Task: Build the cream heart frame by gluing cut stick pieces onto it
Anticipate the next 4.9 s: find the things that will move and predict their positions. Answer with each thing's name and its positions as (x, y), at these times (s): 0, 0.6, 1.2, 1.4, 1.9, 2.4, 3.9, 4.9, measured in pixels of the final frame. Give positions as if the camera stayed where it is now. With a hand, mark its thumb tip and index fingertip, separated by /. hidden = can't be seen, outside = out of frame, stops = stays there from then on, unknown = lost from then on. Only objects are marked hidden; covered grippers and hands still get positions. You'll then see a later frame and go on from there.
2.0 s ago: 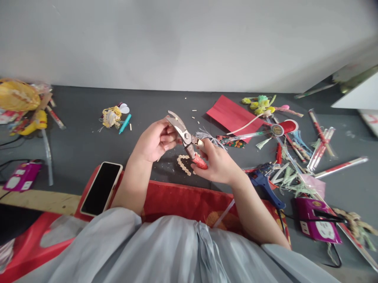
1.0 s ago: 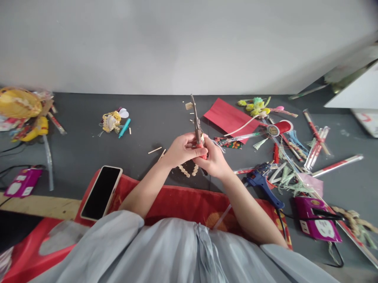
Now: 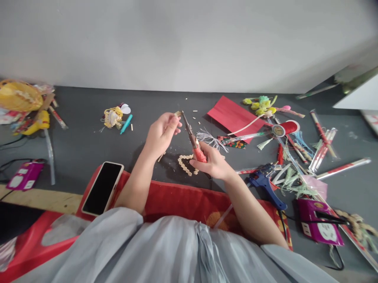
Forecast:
red-handled pruning shears: (193, 140) (191, 142) (189, 143) (189, 143) (189, 142) (190, 142) (200, 132) (199, 134)
small bundle of wooden sticks: (178, 114) (173, 118) (171, 119) (171, 120) (171, 119) (172, 119) (192, 105) (188, 106)
left hand: (178, 116)/(179, 120) (176, 117)/(173, 129) (169, 114)/(173, 129) (171, 114)/(174, 129) (171, 114)/(174, 128) (172, 117)/(172, 130) (217, 148)/(207, 140) (189, 132)/(189, 117)
right hand: (189, 162)/(199, 157) (190, 170)/(193, 161) (190, 168)/(196, 155) (190, 168)/(196, 154) (191, 168)/(194, 154) (193, 164)/(204, 158) (195, 156)/(195, 150) (192, 155)/(202, 150)

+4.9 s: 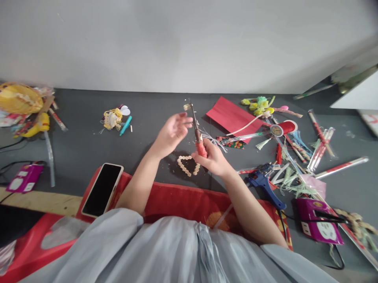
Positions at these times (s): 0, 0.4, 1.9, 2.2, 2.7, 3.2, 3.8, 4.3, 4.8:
red-handled pruning shears: (198, 135) (188, 141) (188, 141) (204, 133) (202, 132) (201, 132) (196, 136) (190, 144) (189, 146)
small bundle of wooden sticks: (187, 107) (170, 117) (170, 116) (195, 102) (194, 103) (194, 104) (182, 109) (168, 121) (166, 126)
left hand: (188, 133)/(188, 118) (173, 121)/(174, 121) (169, 108)/(171, 127) (198, 132)/(198, 134) (216, 152)/(204, 147) (218, 152)/(205, 150) (179, 122)/(182, 112) (173, 119)/(177, 132) (177, 123)/(167, 137)
right hand: (191, 155)/(201, 151) (190, 162)/(199, 153) (187, 164)/(200, 159) (193, 153)/(195, 150) (191, 155)/(192, 149) (192, 157)/(194, 151) (194, 159)/(206, 152) (196, 164)/(201, 153) (196, 167)/(205, 158)

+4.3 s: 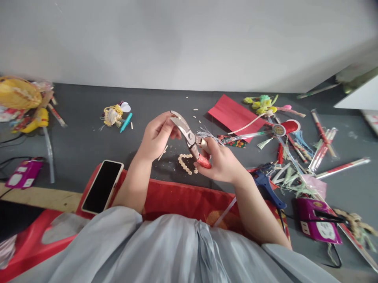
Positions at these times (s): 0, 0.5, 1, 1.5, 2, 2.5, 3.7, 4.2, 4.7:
red-handled pruning shears: (192, 142) (191, 144) (192, 136) (207, 129) (205, 130) (204, 129) (192, 142) (193, 142) (197, 133)
small bundle of wooden sticks: (170, 118) (168, 123) (177, 111) (201, 99) (198, 100) (198, 100) (172, 114) (172, 121) (184, 107)
left hand: (175, 115)/(179, 129) (179, 120)/(169, 135) (174, 104)/(180, 129) (220, 145)/(212, 140) (222, 150)/(206, 147) (224, 150)/(206, 148) (175, 115)/(178, 127) (178, 103)/(170, 131) (186, 112)/(188, 126)
right hand: (197, 163)/(202, 151) (198, 166)/(206, 156) (189, 161)/(203, 154) (197, 149)/(199, 146) (195, 154)/(197, 147) (196, 154)/(198, 149) (195, 164)/(201, 153) (199, 164)/(204, 151) (192, 157)/(205, 151)

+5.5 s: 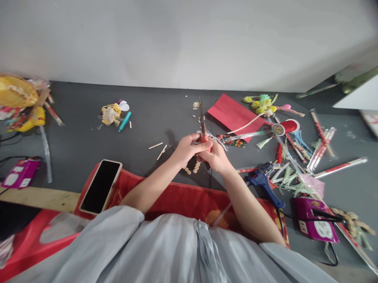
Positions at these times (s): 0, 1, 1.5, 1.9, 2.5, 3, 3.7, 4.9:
red-handled pruning shears: (204, 131) (203, 131) (200, 131) (191, 136) (192, 140) (191, 141) (205, 129) (202, 131)
small bundle of wooden sticks: (196, 105) (196, 106) (189, 104) (175, 113) (171, 117) (170, 115) (196, 99) (194, 104)
left hand: (218, 145)/(208, 145) (218, 145)/(209, 144) (196, 125)/(194, 117) (176, 118)/(179, 114) (173, 117)/(181, 122) (177, 113)/(179, 127) (216, 143)/(206, 138) (216, 145)/(206, 149)
right hand: (196, 150)/(200, 148) (196, 151)/(199, 148) (193, 153)/(205, 149) (192, 159)/(201, 150) (195, 160)/(199, 145) (195, 162)/(206, 154) (194, 151)/(199, 147) (195, 153)/(196, 149)

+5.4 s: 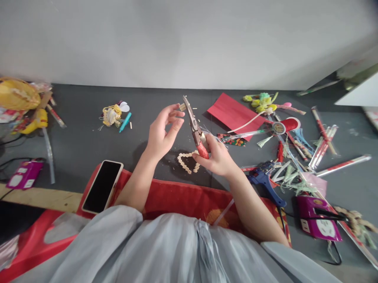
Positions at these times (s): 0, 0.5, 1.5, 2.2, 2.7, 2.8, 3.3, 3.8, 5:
red-handled pruning shears: (197, 132) (189, 138) (196, 132) (203, 130) (202, 129) (202, 129) (202, 129) (195, 131) (189, 140)
small bundle of wooden sticks: (182, 107) (169, 115) (184, 106) (195, 103) (194, 103) (194, 103) (194, 103) (181, 109) (169, 118)
left hand: (183, 119)/(179, 107) (173, 114)/(177, 125) (187, 114)/(190, 129) (220, 149)/(209, 143) (219, 148)/(209, 144) (218, 147)/(209, 144) (220, 147)/(209, 144) (179, 115)/(180, 111) (169, 101)/(169, 130)
right hand: (194, 155)/(206, 148) (193, 161)/(201, 150) (191, 154)/(205, 151) (195, 153)/(197, 149) (195, 153)/(197, 149) (195, 153)/(197, 150) (195, 153)/(197, 149) (195, 155)/(205, 147) (194, 161)/(204, 153)

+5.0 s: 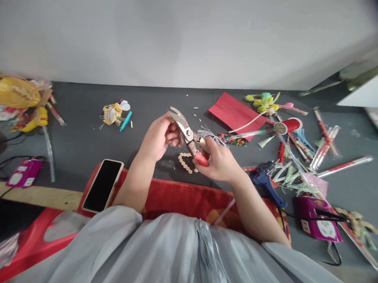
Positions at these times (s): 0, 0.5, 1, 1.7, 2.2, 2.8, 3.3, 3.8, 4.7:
red-handled pruning shears: (190, 140) (204, 129) (201, 130) (190, 138) stops
small bundle of wooden sticks: (170, 117) (198, 101) (195, 106) (178, 114) (175, 116) stops
left hand: (171, 99)/(171, 129) (217, 143)/(206, 144) (212, 140)/(200, 147) (178, 113)/(178, 124) (177, 112)/(174, 128) (173, 109)/(172, 126) (176, 116)/(167, 127) (174, 109)/(172, 127) (174, 116)/(170, 127)
right hand: (195, 161)/(206, 153) (196, 152)/(198, 146) (195, 152)/(196, 149) (186, 158)/(197, 156) (185, 163)/(191, 158) (186, 161)/(195, 152) (191, 159)/(197, 149) (193, 158)/(202, 151) (191, 161)/(202, 153)

